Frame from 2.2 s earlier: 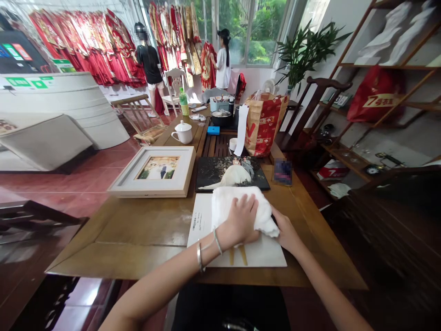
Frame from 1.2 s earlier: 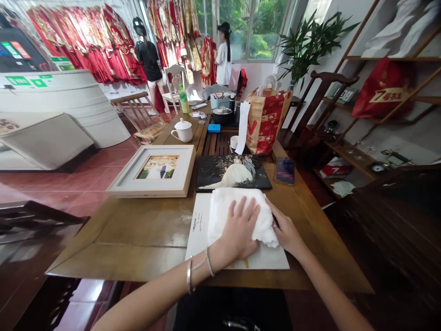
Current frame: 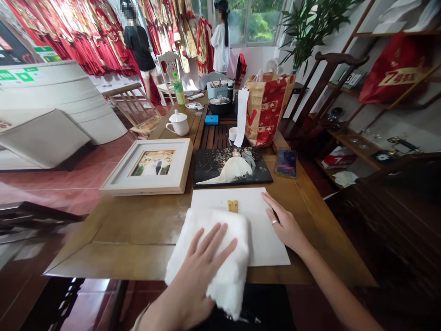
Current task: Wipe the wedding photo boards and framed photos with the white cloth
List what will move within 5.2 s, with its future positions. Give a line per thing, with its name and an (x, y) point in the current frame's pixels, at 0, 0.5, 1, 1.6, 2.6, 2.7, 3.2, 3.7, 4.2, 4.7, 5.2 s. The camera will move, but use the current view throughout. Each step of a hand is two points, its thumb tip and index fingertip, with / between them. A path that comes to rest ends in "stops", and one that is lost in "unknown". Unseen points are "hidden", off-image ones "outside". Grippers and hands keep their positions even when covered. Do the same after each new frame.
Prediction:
white cloth: (209, 256) (206, 206) (206, 265) (217, 224) (231, 222) (237, 239) (238, 201) (256, 261) (244, 207) (247, 224) (240, 252)
left hand: (203, 296)/(238, 242) (212, 224)/(222, 195) (199, 314)/(229, 246) (227, 247)/(235, 209) (256, 248)/(249, 208) (261, 273)/(257, 226) (254, 222)/(252, 193) (279, 308)/(278, 247) (263, 228)/(258, 195) (265, 246)/(261, 208) (261, 297)/(265, 244)

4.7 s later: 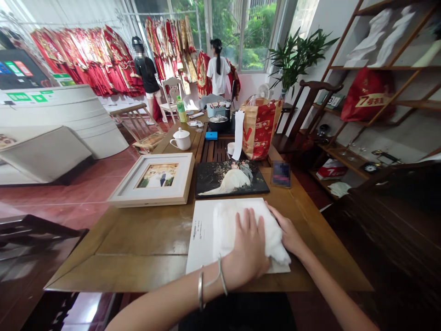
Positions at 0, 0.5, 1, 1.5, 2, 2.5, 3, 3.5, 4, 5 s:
white cloth: (248, 234) (242, 262) (223, 221) (223, 267) (241, 241) (235, 228) (241, 274) (234, 213) (240, 268) (244, 259)
left hand: (266, 256)/(261, 217) (265, 310)/(266, 253) (232, 240)/(240, 210) (221, 305)/(243, 250) (266, 273)/(258, 227) (253, 245)/(252, 216) (265, 317)/(263, 259) (251, 230)/(246, 202) (267, 319)/(263, 255) (269, 300)/(262, 242)

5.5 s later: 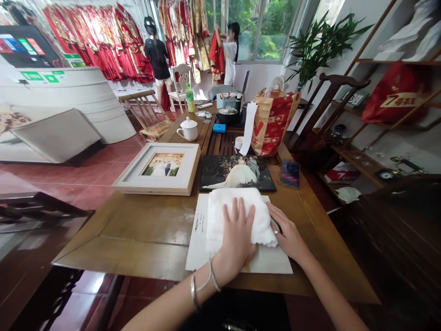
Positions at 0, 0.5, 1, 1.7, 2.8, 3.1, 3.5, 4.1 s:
white cloth: (240, 218) (244, 245) (240, 234) (233, 220) (213, 238) (176, 249) (135, 238) (135, 238)
left hand: (256, 242)/(254, 205) (263, 280)/(261, 231) (257, 266)/(259, 222) (239, 243)/(252, 213) (209, 271)/(232, 228) (156, 286)/(190, 242) (166, 271)/(177, 238) (198, 237)/(195, 228)
right hand: (270, 222)/(261, 205) (271, 223)/(261, 206) (271, 223)/(261, 205) (268, 220)/(261, 206) (267, 220)/(260, 206) (268, 221)/(261, 207) (274, 223)/(269, 209) (271, 244)/(281, 224)

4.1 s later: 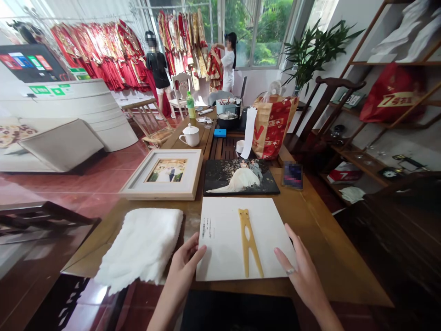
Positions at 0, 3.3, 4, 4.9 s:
white wedding photo board: (244, 236) (346, 232) (252, 179) (239, 175)
dark wedding photo board: (240, 177) (236, 201) (241, 230) (240, 235)
left hand: (205, 242)/(200, 233) (223, 217)/(217, 213) (219, 250)/(209, 246) (217, 270)/(218, 276)
right hand: (277, 247)/(287, 226) (390, 257)/(365, 228) (258, 188)/(254, 175) (238, 183)/(239, 175)

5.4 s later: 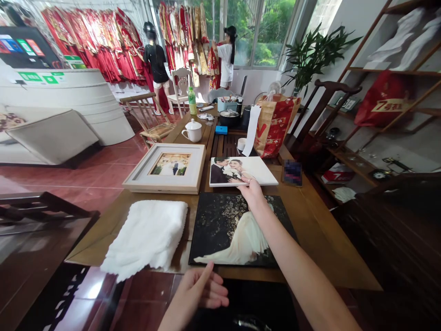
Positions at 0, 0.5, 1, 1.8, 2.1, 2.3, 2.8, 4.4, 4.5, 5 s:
white cloth: (147, 234) (147, 234) (147, 234) (147, 234) (147, 234) (147, 234) (147, 234) (172, 224) (199, 221) (202, 226)
dark wedding photo board: (243, 228) (243, 228) (243, 228) (243, 228) (243, 228) (241, 230) (246, 227) (253, 224) stops
left hand: (219, 260)/(221, 283) (223, 187)/(218, 177) (227, 185)/(219, 175) (222, 186)/(212, 171) (223, 187)/(214, 169) (217, 206)/(214, 190) (206, 216)/(199, 201) (176, 241)/(170, 221) (192, 235)/(188, 216) (202, 239)/(212, 214)
right hand: (241, 168)/(239, 165) (240, 172)/(238, 167) (241, 176)/(238, 169) (282, 182)/(281, 179) (276, 184)/(274, 182) (288, 203)/(286, 199) (290, 218)/(292, 207) (293, 221)/(292, 209) (291, 221)/(288, 209) (280, 217)/(276, 205)

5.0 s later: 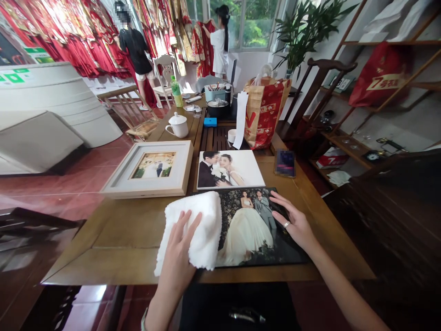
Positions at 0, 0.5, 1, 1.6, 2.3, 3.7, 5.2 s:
white cloth: (191, 231) (196, 216) (203, 228) (206, 203) (212, 224) (211, 239) (209, 207)
left hand: (194, 242)/(201, 216) (196, 233)/(207, 201) (205, 258)/(222, 210) (213, 219)/(222, 188) (217, 241)/(227, 204) (220, 273)/(234, 221) (224, 217)/(221, 192)

